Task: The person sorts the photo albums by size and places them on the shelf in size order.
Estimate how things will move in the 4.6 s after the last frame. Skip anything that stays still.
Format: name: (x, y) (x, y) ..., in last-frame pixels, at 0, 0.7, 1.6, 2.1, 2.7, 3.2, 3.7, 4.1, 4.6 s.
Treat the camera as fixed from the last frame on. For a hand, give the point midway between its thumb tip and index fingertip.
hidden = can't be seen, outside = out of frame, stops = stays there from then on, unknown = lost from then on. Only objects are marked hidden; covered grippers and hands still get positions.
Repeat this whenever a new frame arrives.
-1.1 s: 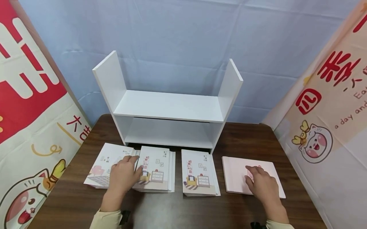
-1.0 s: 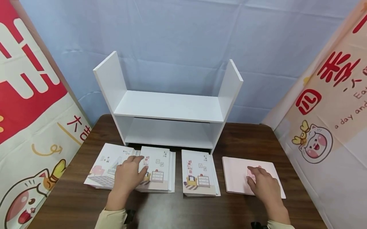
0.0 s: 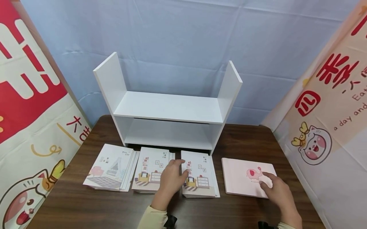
left hand: (190, 165) (210, 169) (226, 176) (229, 179) (232, 179) (234, 180) (233, 180) (235, 185) (233, 185)
right hand: (266, 178) (272, 177) (281, 177) (283, 182) (283, 185) (282, 186) unknown

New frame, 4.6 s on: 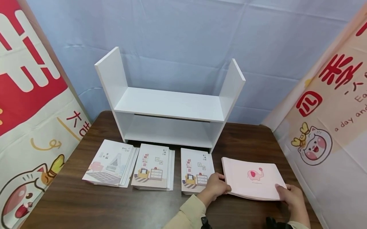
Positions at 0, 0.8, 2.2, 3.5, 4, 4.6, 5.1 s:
stack of pink elephant albums: (253, 178) (245, 178) (215, 171) (199, 156) (194, 149) (193, 141) (191, 135)
left hand: (232, 184) (220, 180) (186, 176) (168, 164) (162, 157) (160, 151) (158, 143)
right hand: (283, 186) (276, 188) (245, 178) (231, 164) (229, 159) (229, 151) (226, 143)

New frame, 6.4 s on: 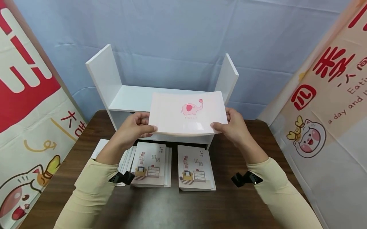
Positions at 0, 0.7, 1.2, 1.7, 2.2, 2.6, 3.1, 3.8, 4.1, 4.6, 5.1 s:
stack of pink elephant albums: (188, 113) (183, 105) (181, 102) (181, 100) stops
left hand: (158, 121) (156, 111) (155, 106) (158, 103) (159, 101) (157, 101) (155, 99) (160, 114) (159, 122) (162, 135) (166, 147)
right hand: (221, 118) (212, 108) (210, 104) (210, 104) (208, 103) (207, 102) (208, 97) (208, 113) (210, 121) (211, 134) (213, 146)

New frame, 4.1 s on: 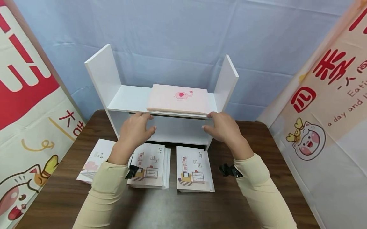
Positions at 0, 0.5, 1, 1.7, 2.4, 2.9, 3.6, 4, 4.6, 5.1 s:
left hand: (159, 123) (161, 136) (165, 148) (170, 159) (175, 171) (181, 173) (184, 177) (186, 178) (184, 178) (182, 180)
right hand: (210, 122) (210, 135) (212, 147) (213, 158) (214, 171) (215, 175) (213, 178) (212, 179) stops

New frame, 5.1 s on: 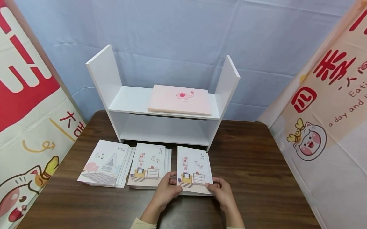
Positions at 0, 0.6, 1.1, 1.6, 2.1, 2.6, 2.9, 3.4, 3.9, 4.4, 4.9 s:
stack of white albums with armchair cover: (194, 170) (191, 166) (190, 158) (190, 152) (192, 145) (192, 138) (193, 135) (193, 131) stops
left hand: (183, 180) (179, 176) (177, 171) (177, 164) (180, 158) (181, 150) (181, 147) (182, 141) (182, 140) (183, 138) (183, 137)
right hand: (213, 182) (212, 180) (211, 173) (211, 166) (213, 161) (212, 153) (211, 149) (211, 146) stops

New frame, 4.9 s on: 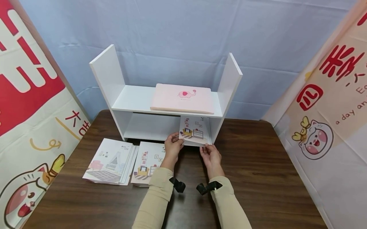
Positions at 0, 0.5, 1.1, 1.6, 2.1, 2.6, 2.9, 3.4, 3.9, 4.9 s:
left hand: (186, 136) (186, 136) (184, 148) (176, 156) (166, 160) (153, 164) (146, 166) (140, 170) (141, 171) (140, 173)
right hand: (213, 143) (211, 144) (201, 153) (193, 163) (189, 170) (183, 175) (179, 177) (174, 176) stops

